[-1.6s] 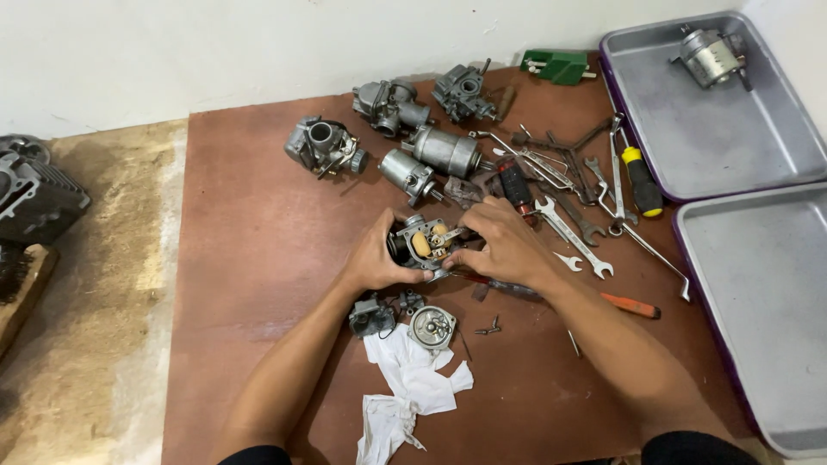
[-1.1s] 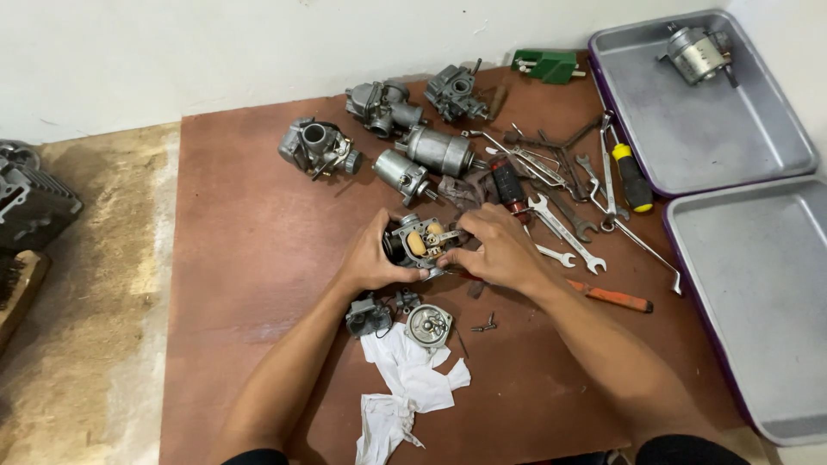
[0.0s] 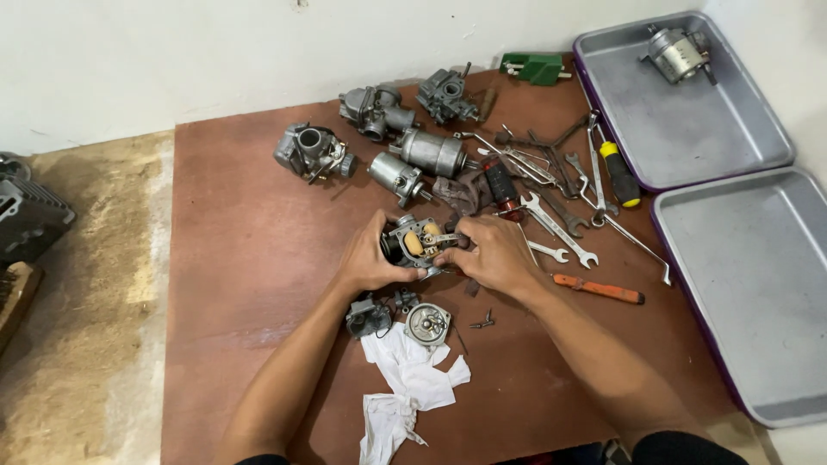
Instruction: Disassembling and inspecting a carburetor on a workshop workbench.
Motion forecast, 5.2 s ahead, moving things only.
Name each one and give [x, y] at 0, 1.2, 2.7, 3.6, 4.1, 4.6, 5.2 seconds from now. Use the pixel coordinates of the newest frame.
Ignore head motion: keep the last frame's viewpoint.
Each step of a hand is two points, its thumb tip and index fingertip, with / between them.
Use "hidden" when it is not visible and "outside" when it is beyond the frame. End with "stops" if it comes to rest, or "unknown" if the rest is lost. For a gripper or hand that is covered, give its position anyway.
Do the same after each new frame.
small silver combination wrench: [447, 239] [450, 238] [452, 233] [455, 226] [472, 275] [468, 273] [465, 287]
right hand: [439, 259]/[464, 248] [440, 260]/[467, 248] [465, 237]/[470, 241] [477, 226]/[484, 229] [484, 281]/[487, 273] [484, 280]/[491, 271] [433, 336]/[447, 331]

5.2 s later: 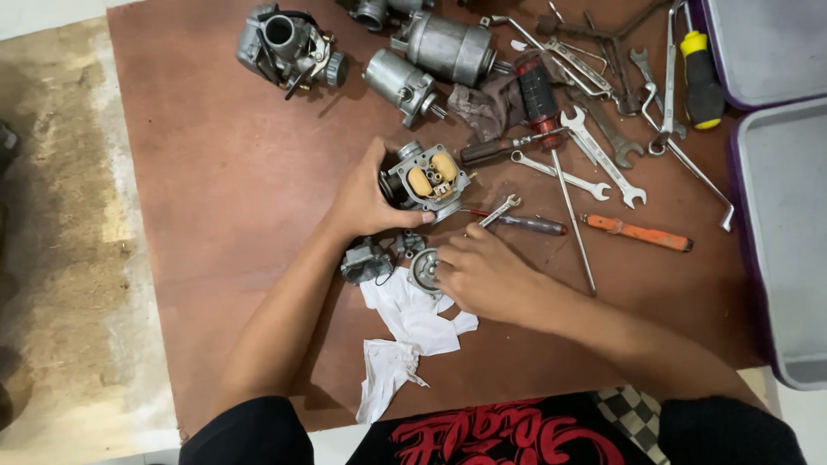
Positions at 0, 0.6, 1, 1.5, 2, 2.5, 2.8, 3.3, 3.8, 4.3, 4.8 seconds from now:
right hand: [433, 280]/[449, 276] [449, 259]/[457, 254] [452, 190]/[452, 186] [438, 185]/[432, 187] [446, 184]/[434, 186] [432, 177]/[445, 176] [425, 177]/[445, 172] [445, 177]/[437, 170] [433, 181]/[445, 173] [443, 177]/[446, 176] [439, 171]/[452, 163]

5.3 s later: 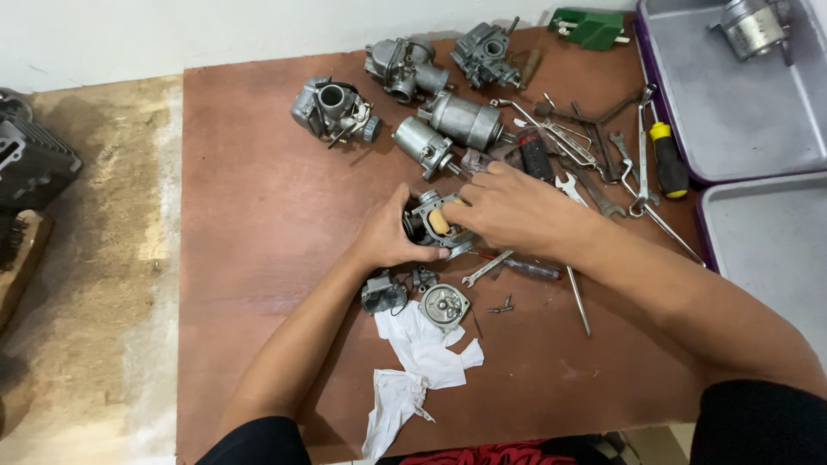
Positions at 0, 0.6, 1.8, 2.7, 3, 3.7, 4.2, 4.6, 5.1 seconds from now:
screwdriver with clear handle and red shaft: [525, 267] hidden [528, 179] [476, 161] [475, 158] [476, 133] [459, 125] [473, 128] [519, 139]
right hand: [473, 214]/[460, 209] [487, 242]/[498, 236] [534, 188]/[524, 179] [492, 193]/[469, 190] [494, 192]/[469, 194] [482, 184]/[446, 196] [454, 200]/[447, 193] [457, 207]/[444, 196] [480, 193]/[467, 193]

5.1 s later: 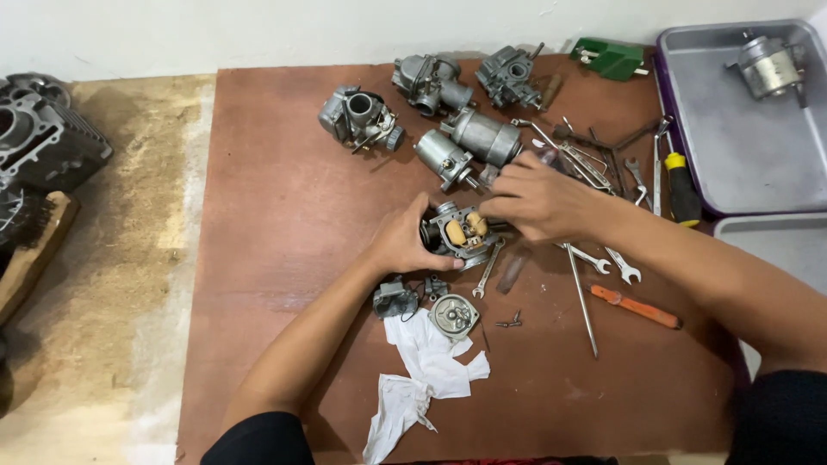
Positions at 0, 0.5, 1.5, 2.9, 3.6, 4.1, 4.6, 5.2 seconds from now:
screwdriver with clear handle and red shaft: [543, 160] [543, 153] [518, 147] [516, 146] [516, 152] [507, 142] [506, 147] [517, 149]
left hand: [459, 264]/[439, 210] [461, 265]/[441, 211] [458, 266]/[441, 212] [455, 265]/[454, 203] stops
right hand: [500, 209]/[487, 209] [492, 213]/[483, 211] [492, 213]/[478, 214] [491, 217]/[483, 226] stops

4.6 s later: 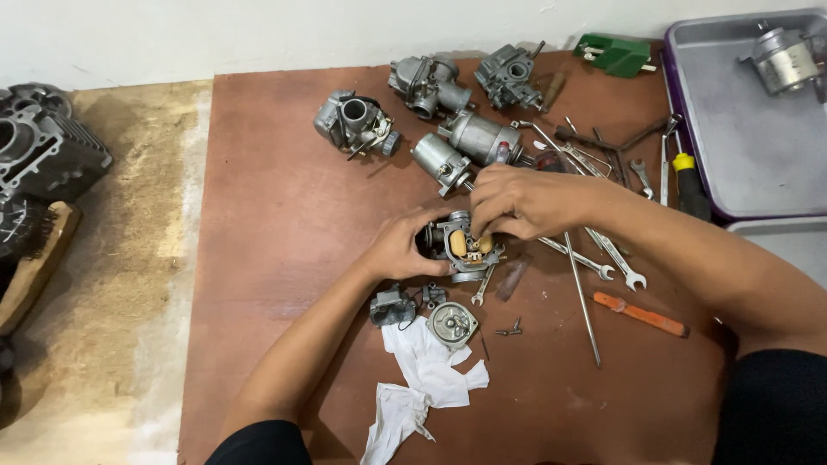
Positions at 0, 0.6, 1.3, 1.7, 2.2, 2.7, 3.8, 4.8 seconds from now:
screwdriver with clear handle and red shaft: [500, 155] [510, 157] [537, 169] [543, 173] [548, 178] [541, 179] [578, 247] hidden
right hand: [488, 229]/[483, 238] [487, 228]/[480, 233] [491, 226]/[487, 240] [489, 223]/[491, 236] [496, 223]/[489, 238] [485, 237]/[483, 237] [523, 292]/[523, 286] [505, 250]/[485, 226]

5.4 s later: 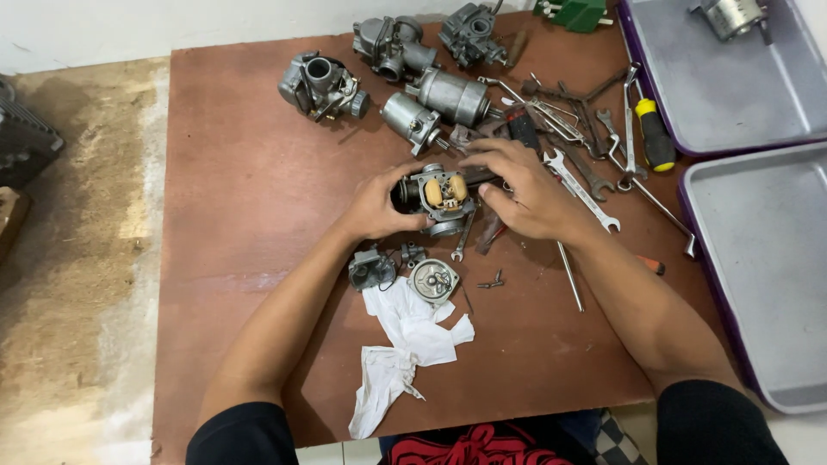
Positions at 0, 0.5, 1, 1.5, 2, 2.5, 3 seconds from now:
right hand: [483, 191]/[462, 166] [485, 197]/[460, 177] [482, 197]/[456, 171] [484, 196]/[460, 168] [481, 198]/[460, 170] [462, 209]/[437, 170] [476, 192]/[448, 163]

